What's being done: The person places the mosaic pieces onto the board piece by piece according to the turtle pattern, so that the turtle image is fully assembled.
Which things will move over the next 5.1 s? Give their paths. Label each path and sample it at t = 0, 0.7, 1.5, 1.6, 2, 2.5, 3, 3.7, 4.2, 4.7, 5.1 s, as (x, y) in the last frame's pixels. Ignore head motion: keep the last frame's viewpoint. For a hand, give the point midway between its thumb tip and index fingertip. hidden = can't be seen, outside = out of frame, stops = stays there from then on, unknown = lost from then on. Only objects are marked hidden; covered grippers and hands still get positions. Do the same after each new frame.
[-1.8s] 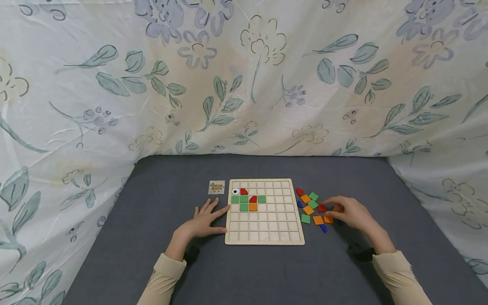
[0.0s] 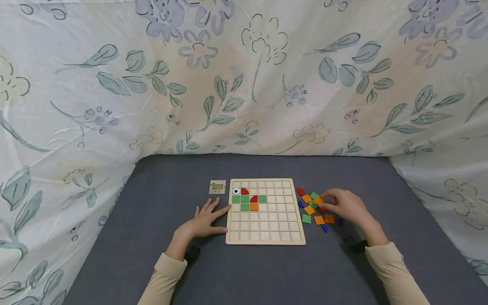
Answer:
orange square tile: (318, 201) (293, 201) (270, 203) (269, 203) (265, 205) stops
right hand: (322, 204) (297, 204) (273, 206) (271, 206) stops

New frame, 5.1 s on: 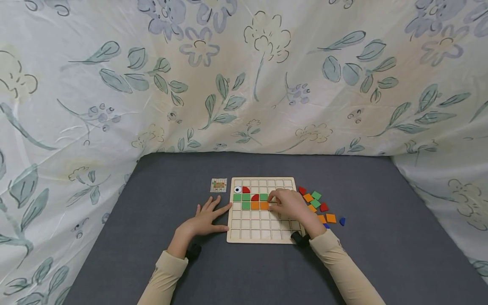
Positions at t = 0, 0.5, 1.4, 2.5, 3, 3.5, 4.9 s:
red quarter-circle tile: (302, 191) (302, 191) (302, 189) (304, 189) (303, 190) (302, 188) (286, 193)
right hand: (269, 207) (276, 203) (301, 191) (306, 190) (308, 192) (303, 189) (286, 195)

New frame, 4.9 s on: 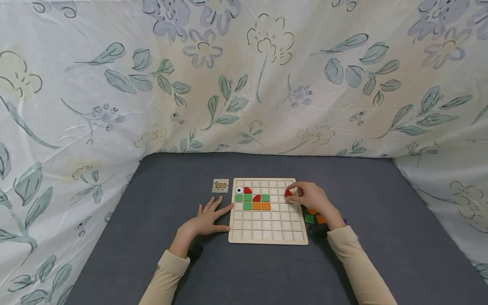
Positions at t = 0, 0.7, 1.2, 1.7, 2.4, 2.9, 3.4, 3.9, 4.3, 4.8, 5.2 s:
red quarter-circle tile: (288, 194) (273, 202) (259, 207) (249, 212) stops
right hand: (288, 195) (273, 204) (259, 209) (248, 215) (246, 216) (248, 217) (249, 217) (256, 215) (267, 211) (287, 204) (303, 200)

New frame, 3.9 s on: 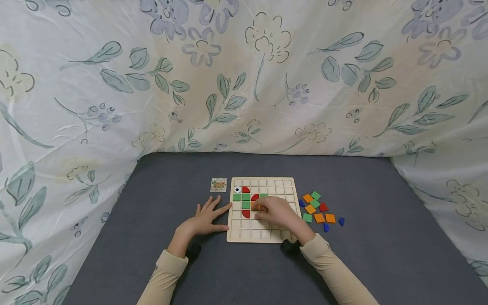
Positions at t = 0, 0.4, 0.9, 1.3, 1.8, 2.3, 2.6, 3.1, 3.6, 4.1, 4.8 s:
orange square tile: (307, 198) (307, 198) (307, 198) (307, 198) (308, 198) (307, 198) (306, 196) (305, 195) (297, 195) (282, 198) (263, 207)
right hand: (254, 214) (266, 209) (285, 203) (301, 198) (308, 199) (309, 199) (307, 197) (307, 197) (298, 196) (282, 201) (264, 209)

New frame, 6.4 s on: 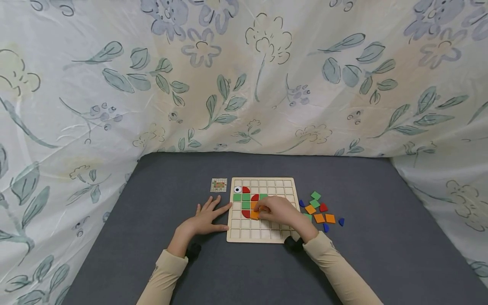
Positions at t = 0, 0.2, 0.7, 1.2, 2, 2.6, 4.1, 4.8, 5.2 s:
right hand: (258, 216) (257, 216) (257, 216) (265, 214) (286, 208) (306, 200) (317, 196) stops

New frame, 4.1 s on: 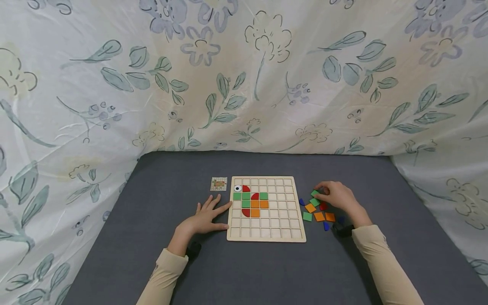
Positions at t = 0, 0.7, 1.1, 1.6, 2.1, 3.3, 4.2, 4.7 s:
green square tile: (315, 194) (314, 193) (314, 192) (310, 191) (293, 194) (273, 204) stops
right hand: (317, 194) (316, 194) (318, 194) (313, 192) (297, 195) (276, 205) (284, 203) (302, 199)

